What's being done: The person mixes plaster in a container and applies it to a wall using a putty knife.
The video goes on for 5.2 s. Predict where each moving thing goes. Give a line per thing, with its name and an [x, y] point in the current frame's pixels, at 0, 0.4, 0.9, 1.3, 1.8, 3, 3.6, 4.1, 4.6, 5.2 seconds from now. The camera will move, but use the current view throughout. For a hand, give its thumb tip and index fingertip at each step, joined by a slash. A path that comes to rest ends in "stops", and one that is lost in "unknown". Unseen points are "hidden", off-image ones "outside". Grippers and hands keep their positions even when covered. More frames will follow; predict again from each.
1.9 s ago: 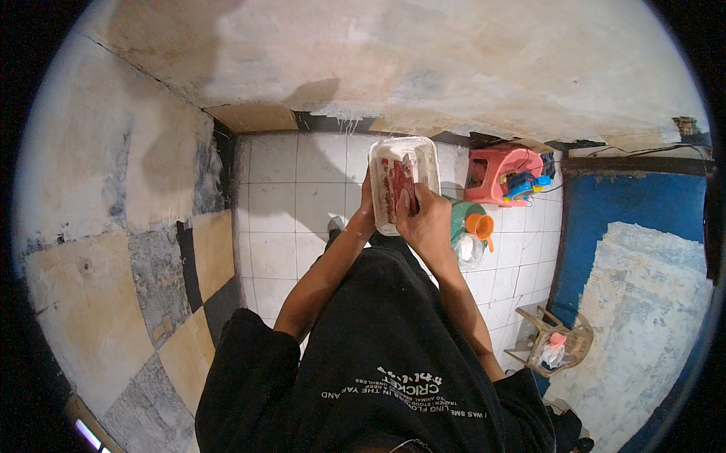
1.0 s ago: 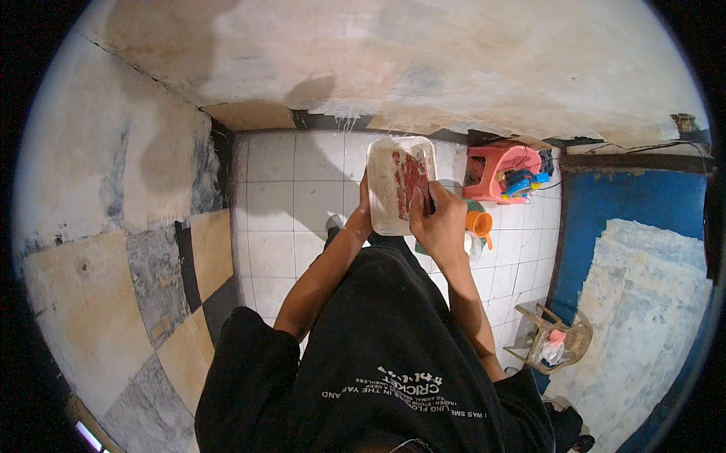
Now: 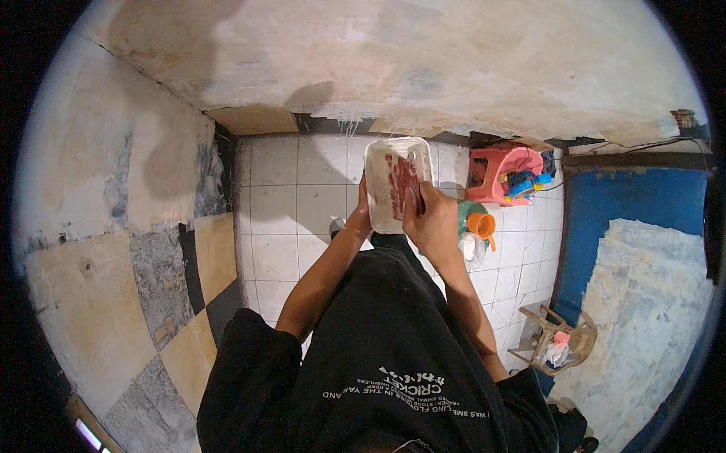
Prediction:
red putty knife: [404, 186] [409, 185] [412, 185] [421, 184] [396, 190] [421, 184] [409, 170] [404, 173] [400, 187] [405, 190]
right hand: [412, 193]/[420, 200] [415, 192]/[424, 202] [418, 194]/[428, 205] [428, 189]/[437, 198] [404, 197]/[414, 205] [424, 189]/[431, 199] [409, 197]/[414, 197] [401, 202]/[405, 202] [408, 195]/[417, 203] [412, 196]/[419, 203]

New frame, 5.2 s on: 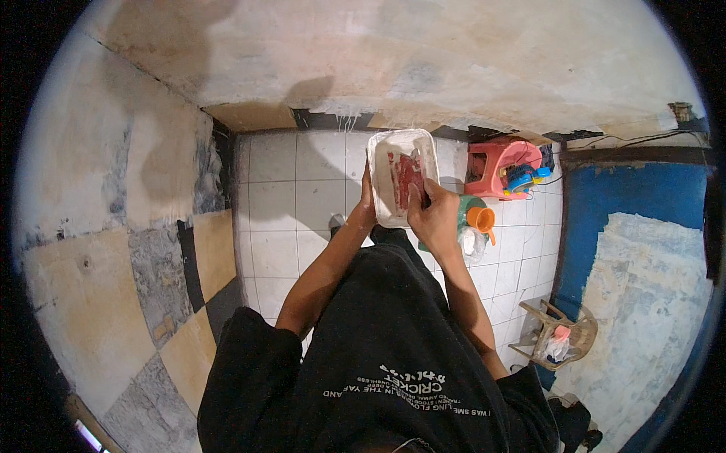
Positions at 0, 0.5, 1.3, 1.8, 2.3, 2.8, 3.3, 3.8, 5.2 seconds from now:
red putty knife: [407, 181] [407, 181] [391, 185] [405, 183] [404, 186] [414, 181] [405, 186] [396, 183] [397, 185]

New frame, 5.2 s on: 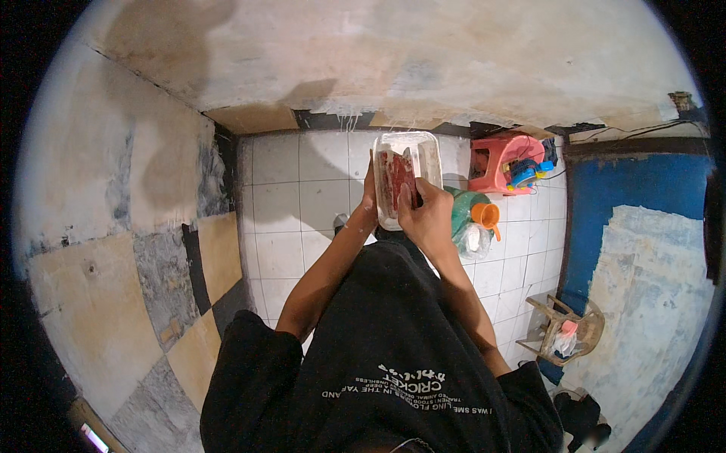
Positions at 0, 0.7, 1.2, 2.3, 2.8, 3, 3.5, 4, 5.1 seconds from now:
white plastic plaster container: [407, 180] [407, 182] [409, 184] [406, 183] [404, 178] [405, 177] [405, 179] [405, 180] [414, 166]
red putty knife: [398, 181] [408, 184] [422, 185] [411, 176] [408, 173] [410, 178] [417, 175] [410, 179] [419, 160]
left hand: [373, 157]/[400, 156] [369, 158]/[409, 154] [375, 161]/[411, 157] [371, 159]/[405, 151] [369, 153]/[406, 149] [370, 158]/[404, 152] [369, 157]/[404, 150] [367, 162]/[403, 155] [380, 139]/[419, 137]
right hand: [407, 187]/[415, 197] [416, 192]/[424, 198] [429, 192]/[437, 203] [418, 179]/[424, 188] [416, 180]/[424, 187] [416, 190]/[424, 197] [419, 181]/[428, 191] [416, 185]/[425, 196] [428, 167]/[438, 172]

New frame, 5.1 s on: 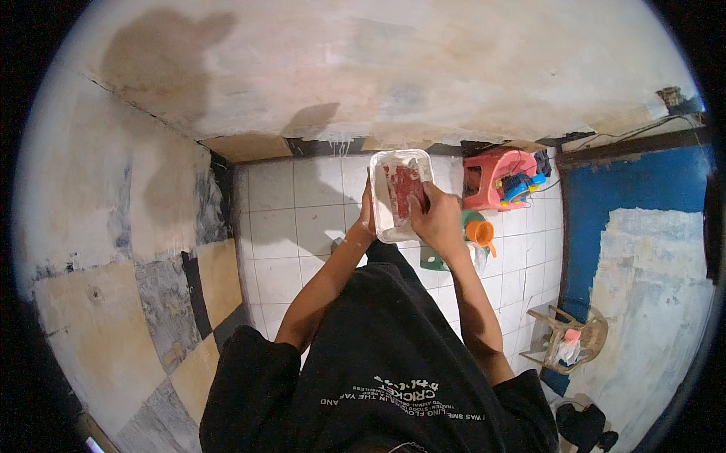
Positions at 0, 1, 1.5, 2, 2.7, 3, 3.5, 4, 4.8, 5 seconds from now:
white plastic plaster container: [402, 195] [431, 147] [430, 141] [435, 138] [432, 140] [429, 142] [430, 145] [429, 143] [422, 143] [422, 143]
red putty knife: [405, 190] [448, 135] [461, 133] [446, 128] [440, 129] [436, 134] [434, 135] [437, 133] [429, 132] [430, 133]
left hand: [367, 169]/[405, 166] [403, 127]/[431, 123] [407, 122]/[435, 121] [409, 117]/[434, 112] [404, 116]/[433, 119] [399, 121]/[430, 122] [402, 122]/[430, 123] [402, 120]/[432, 121] [391, 123]/[421, 119] [392, 123]/[422, 121]
right hand: [413, 196]/[424, 200] [448, 130]/[455, 133] [459, 129]/[467, 132] [450, 123]/[456, 128] [446, 124]/[450, 127] [441, 130]/[447, 132] [440, 130]/[446, 134] [444, 128]/[449, 130] [435, 126]/[439, 128] [437, 128]/[442, 131]

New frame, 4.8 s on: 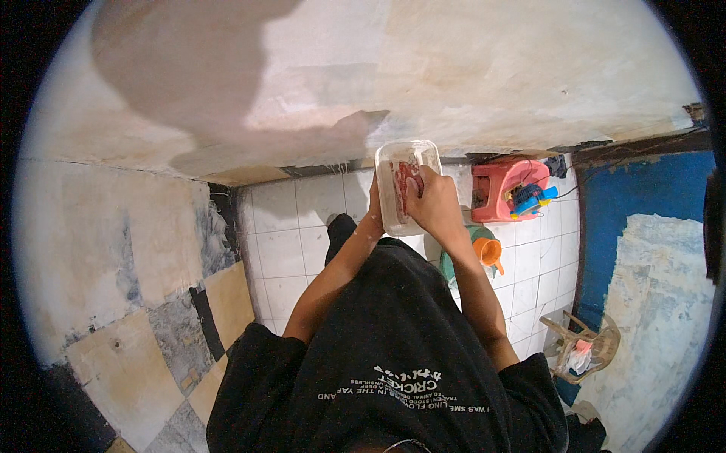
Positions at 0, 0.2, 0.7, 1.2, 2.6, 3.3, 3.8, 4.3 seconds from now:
white plastic plaster container: [408, 187] [408, 187] [411, 185] [415, 189] [418, 189] [417, 179] [412, 169] [422, 168]
red putty knife: [408, 187] [410, 187] [414, 187] [423, 186] [445, 172] [425, 152] [414, 165] [442, 160]
left hand: [373, 165]/[406, 160] [375, 165]/[408, 161] [379, 164]/[412, 159] [383, 165]/[417, 161] [393, 161]/[423, 158] [394, 141]/[426, 140] [379, 137]/[415, 137] [385, 139]/[424, 138]
right hand: [414, 180]/[421, 180] [417, 181]/[424, 182] [420, 181]/[427, 181] [426, 180]/[433, 180] [448, 164]/[457, 164] [434, 141]/[440, 141] [426, 162]/[426, 154] [456, 157]/[467, 159]

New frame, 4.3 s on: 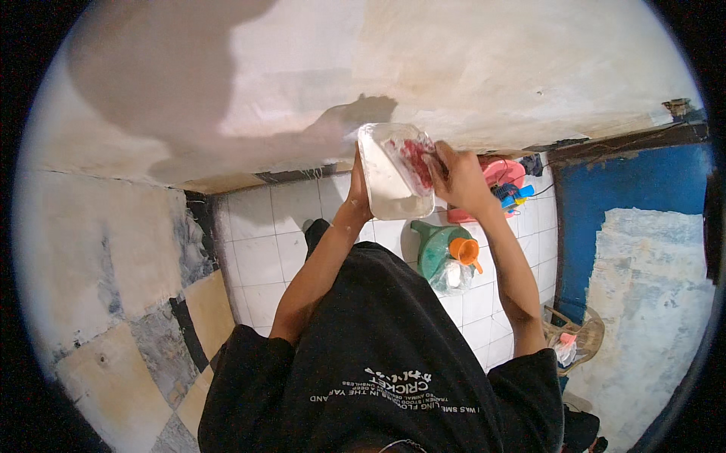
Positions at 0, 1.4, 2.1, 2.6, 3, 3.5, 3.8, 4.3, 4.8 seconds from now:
white plastic plaster container: [397, 171] [405, 182] [398, 172] [396, 175] [390, 176] [402, 188] [411, 192] [410, 190] [407, 187]
red putty knife: [416, 162] [449, 165] [449, 178] [445, 177] [436, 188] [425, 157] [414, 143] [433, 172] [433, 165]
left hand: [359, 143]/[399, 141] [381, 156]/[408, 152] [356, 146]/[394, 137] [353, 160]/[387, 143] [351, 169]/[385, 148] [355, 169]/[389, 154] [365, 160]/[409, 153] [368, 160]/[414, 153] [360, 158]/[404, 151]
right hand: [431, 158]/[442, 161] [468, 166]/[465, 167] [459, 185]/[460, 189] [458, 191]/[459, 193] [442, 198]/[444, 201] [454, 171]/[452, 161] [453, 155]/[447, 145] [462, 181]/[459, 177] [460, 183]/[463, 183]

